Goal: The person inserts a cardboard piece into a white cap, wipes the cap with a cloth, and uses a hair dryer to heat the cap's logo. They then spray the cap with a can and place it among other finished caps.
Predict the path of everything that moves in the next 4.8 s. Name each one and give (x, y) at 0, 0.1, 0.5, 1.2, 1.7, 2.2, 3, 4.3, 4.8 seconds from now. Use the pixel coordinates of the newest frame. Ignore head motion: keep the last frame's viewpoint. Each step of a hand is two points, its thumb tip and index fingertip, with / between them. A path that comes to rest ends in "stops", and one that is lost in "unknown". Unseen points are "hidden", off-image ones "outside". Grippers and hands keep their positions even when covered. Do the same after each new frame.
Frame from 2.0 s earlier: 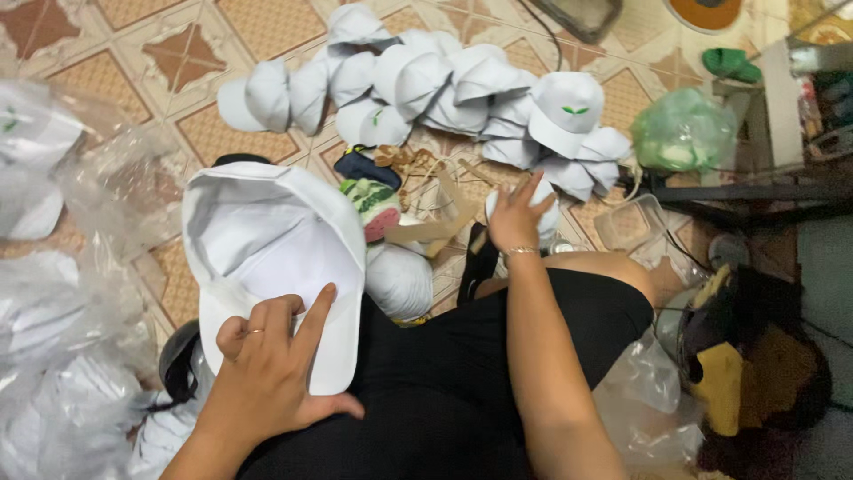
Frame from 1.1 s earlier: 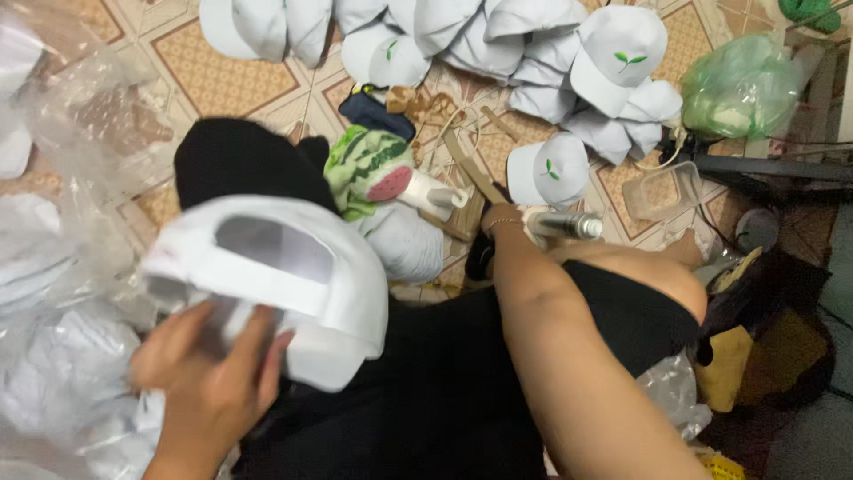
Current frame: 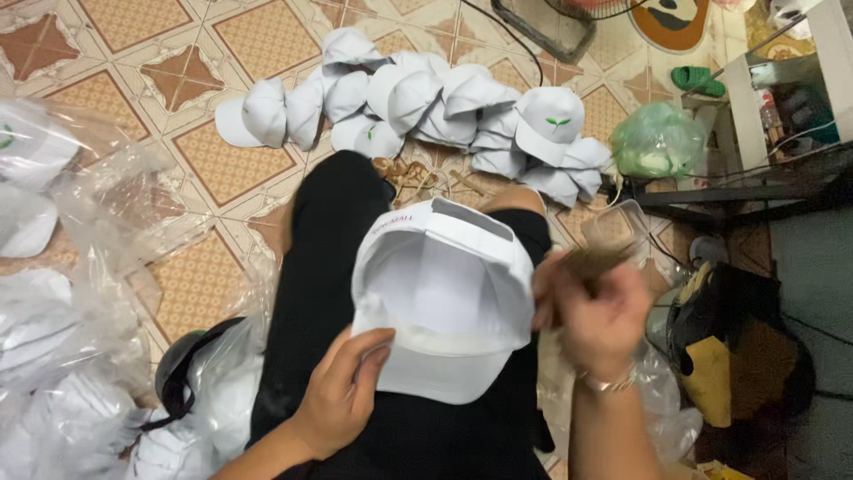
white cap with green sprout logo: (440, 300) (435, 306) (412, 301) (412, 301) (403, 303) (418, 298) (423, 300) (416, 292) (416, 295)
cardboard piece with blue print: (596, 260) (522, 329) (402, 352) (374, 318) (382, 277) (399, 288) (396, 316) (401, 312) (411, 307)
left hand: (382, 352)/(387, 328) (380, 356)/(387, 330) (409, 382)/(411, 340) (362, 310)/(367, 301) (369, 326)/(362, 315) (385, 328)/(378, 328) (387, 318)/(375, 309) (373, 289)/(361, 250) (351, 278)/(364, 239)
right hand: (561, 260)/(558, 252) (513, 321)/(502, 307) (437, 373)/(427, 346) (397, 340)/(393, 314) (406, 294)/(405, 284) (422, 295)/(414, 281) (402, 332)/(384, 312) (412, 342)/(398, 294) (480, 286)/(483, 266)

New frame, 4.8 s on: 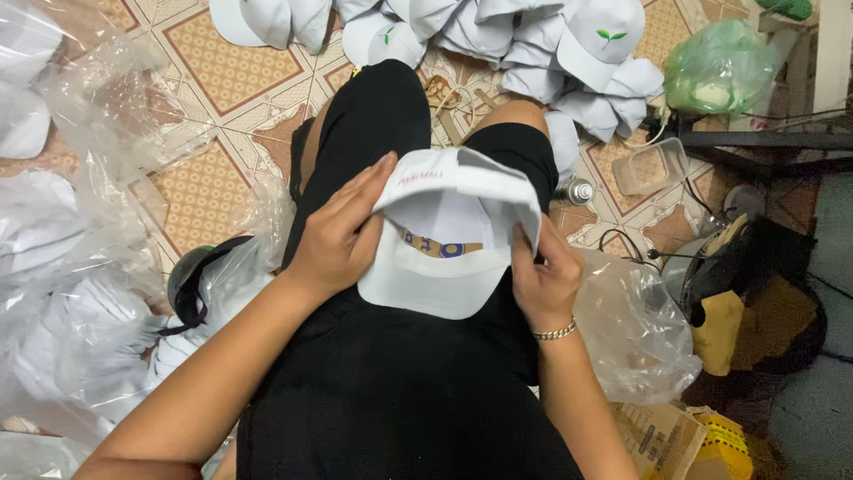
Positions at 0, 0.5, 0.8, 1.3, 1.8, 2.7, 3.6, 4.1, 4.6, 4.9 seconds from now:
white cap with green sprout logo: (446, 233) (425, 255) (424, 252) (424, 255) (364, 444) (491, 369) (567, 360) (648, 307) outside outside
left hand: (373, 210)/(391, 165) (353, 242)/(370, 238) (369, 275)/(376, 256) (413, 284)/(436, 236) (368, 305)/(391, 279) (327, 192)/(407, 196) (375, 149)/(450, 136) (415, 225)/(465, 180) (346, 7)/(384, 33) (348, 29)/(353, 32)
right hand: (520, 227)/(526, 203) (505, 263)/(468, 256) (516, 292)/(483, 266) (479, 267)/(523, 211) (516, 304)/(515, 273) (523, 215)/(482, 201) (555, 172)/(515, 144) (610, 233)/(562, 192) (544, 106)/(514, 88) outside

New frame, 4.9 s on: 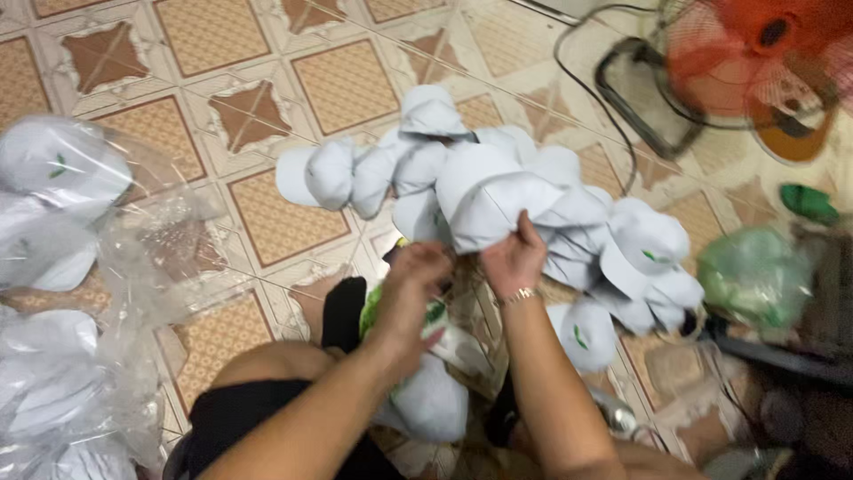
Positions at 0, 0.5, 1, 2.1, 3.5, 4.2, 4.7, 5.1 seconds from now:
white cap with green sprout logo: (490, 200) (353, 83) (352, 125) stops
white cap with green sprout logo: (426, 400) (426, 400) (426, 400) (416, 407) (532, 305) (464, 231) (419, 190) (521, 377)
watermelon plush toy: (424, 317) (424, 317) (424, 317) (424, 317) (424, 317) (424, 317) (395, 326) outside
left hand: (438, 270)/(438, 261) (453, 263)/(454, 251) (437, 217)/(441, 211) (465, 278)/(460, 267) (525, 305)/(512, 284) (459, 269)/(453, 268) (403, 228)/(399, 209) (438, 372)/(430, 333)
right hand: (527, 209)/(503, 190) (402, 111)/(390, 104) (542, 273)/(540, 262) (410, 433)/(411, 415) (565, 324)/(567, 298) (474, 297)/(475, 276) (404, 352)/(414, 310) outside

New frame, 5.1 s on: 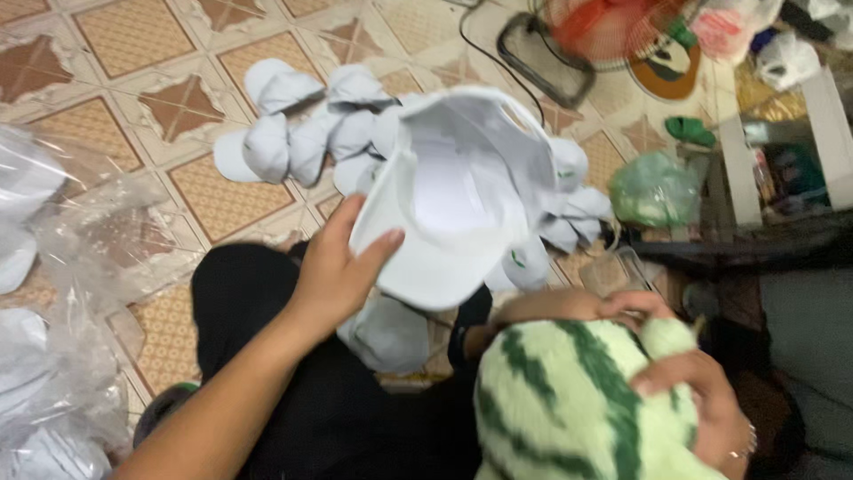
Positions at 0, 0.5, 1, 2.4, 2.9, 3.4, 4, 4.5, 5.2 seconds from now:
white cap with green sprout logo: (453, 197) (437, 397) (435, 398) (296, 194) (289, 188) (343, 207) (404, 427) (408, 408) (412, 389)
watermelon plush toy: (586, 400) (492, 427) (488, 385) (315, 143) (294, 133) (363, 161) (449, 375) hidden hidden
green cloth: (329, 243) (329, 243) (329, 243) (329, 243) (353, 282) (503, 257) outside (410, 406) (424, 422)
brown patterned cloth: (436, 213) (436, 213) (436, 213) (436, 213) (437, 229) (437, 247) (484, 368) (470, 345) (469, 351)
left hand: (395, 238)/(385, 216) (406, 401)/(402, 380) (393, 402)/(395, 372) (259, 202)/(245, 188) (250, 203)/(234, 195) (303, 209)/(292, 189) (390, 397)/(397, 361) (388, 408)/(389, 361) (389, 430)/(389, 440)
right hand: (600, 419)/(624, 371) (484, 379)/(455, 340) (427, 372)/(421, 355) (372, 294)/(386, 278) (349, 265)/(366, 263) (538, 267)/(532, 263) (408, 424)/(418, 364) (403, 355)/(406, 355) (402, 382)/(406, 376)

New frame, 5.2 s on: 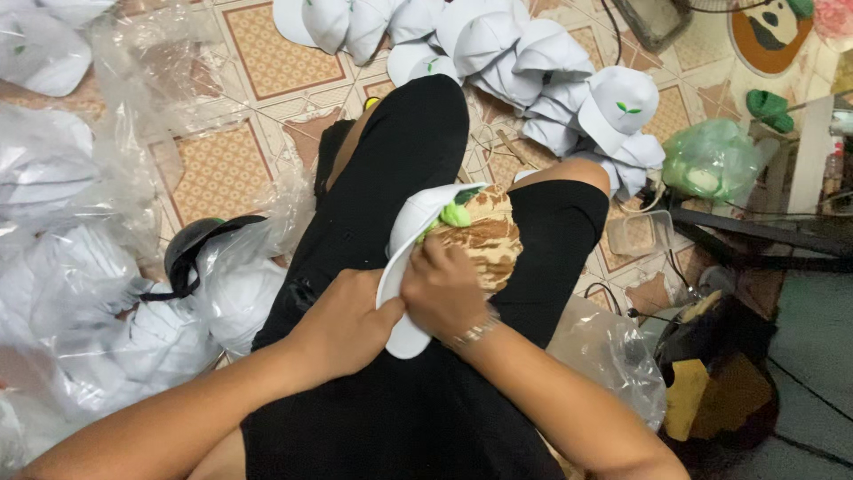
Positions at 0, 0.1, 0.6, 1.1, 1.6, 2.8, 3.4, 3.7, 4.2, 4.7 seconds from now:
white cap with green sprout logo: (420, 267) (416, 266) (418, 274) (419, 279) (425, 277) (429, 281) (425, 276) (426, 290) (430, 276) (495, 263)
watermelon plush toy: hidden hidden (475, 209) (488, 237) (485, 245) (497, 246) (499, 237) (494, 258) (487, 251) (491, 263)
green cloth: (456, 213) (452, 214) (457, 303) (457, 220) (461, 231) (452, 236) (454, 223) (466, 236) (466, 228) hidden
brown patterned cloth: (482, 243) (480, 243) (499, 254) (467, 281) (476, 281) (462, 277) (459, 278) (447, 286) (431, 278) (440, 266)
left hand: (393, 296)/(389, 309) (392, 299)/(391, 308) (400, 298)/(407, 307) (403, 302)/(408, 299) (396, 314)/(424, 233) (395, 334)/(383, 351) (416, 308)/(413, 321) (409, 330)/(403, 337) (407, 334)/(392, 349) (462, 319)/(468, 306)
right hand: (408, 268)/(413, 263) (404, 265)/(406, 261) (586, 258)/(586, 250) (428, 305)/(431, 286) (409, 285)/(416, 285) (428, 303)/(417, 296) (462, 296)/(471, 258) (427, 332)/(425, 297) (417, 302)/(421, 289) (510, 294)/(496, 269)

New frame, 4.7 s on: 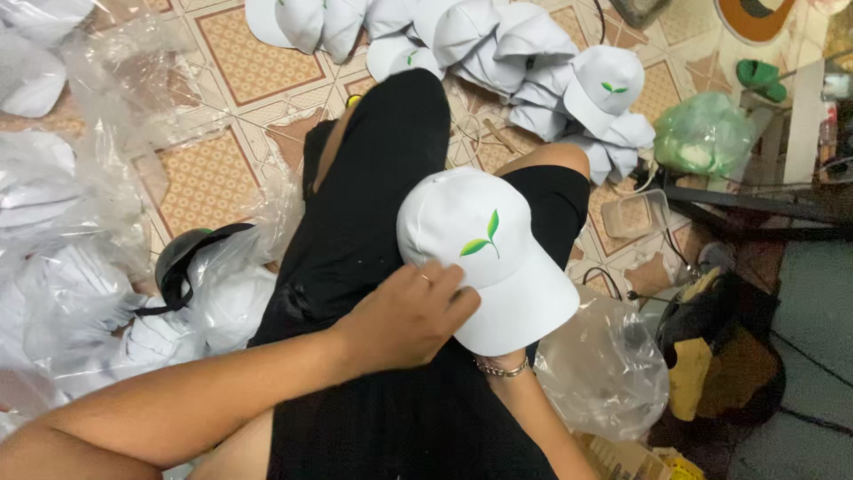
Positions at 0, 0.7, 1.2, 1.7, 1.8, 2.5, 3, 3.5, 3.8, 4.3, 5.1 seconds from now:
white cap with green sprout logo: (482, 256) (433, 241) (428, 235) (443, 249) (444, 253) (452, 293) (487, 245) (452, 122) outside outside outside
watermelon plush toy: (477, 256) (483, 272) (433, 301) (427, 292) (430, 295) hidden hidden hidden hidden hidden hidden
brown patterned cloth: (427, 262) (440, 241) (448, 244) (427, 253) (424, 255) hidden hidden hidden hidden hidden hidden
white handheld steamer dryer: hidden hidden hidden hidden hidden hidden hidden hidden (421, 175) (410, 201) outside
left hand: (450, 313)/(454, 301) (391, 265)/(396, 275) (383, 255)/(385, 273) (476, 175)/(482, 152) (476, 176)/(476, 171) (497, 424)/(506, 383) (368, 340)/(432, 251) (402, 158)/(426, 112) (383, 31)/outside (371, 16)/outside outside
right hand: (501, 286)/(486, 262) (404, 283)/(390, 275) (394, 277)/(405, 255) (421, 266)/(436, 234) (419, 263)/(438, 225) (482, 279)/(521, 233) (554, 231)/(597, 196) (497, 172)/(551, 94) (421, 198)/(435, 187) (424, 214)/(428, 201) (599, 32)/(585, 8)

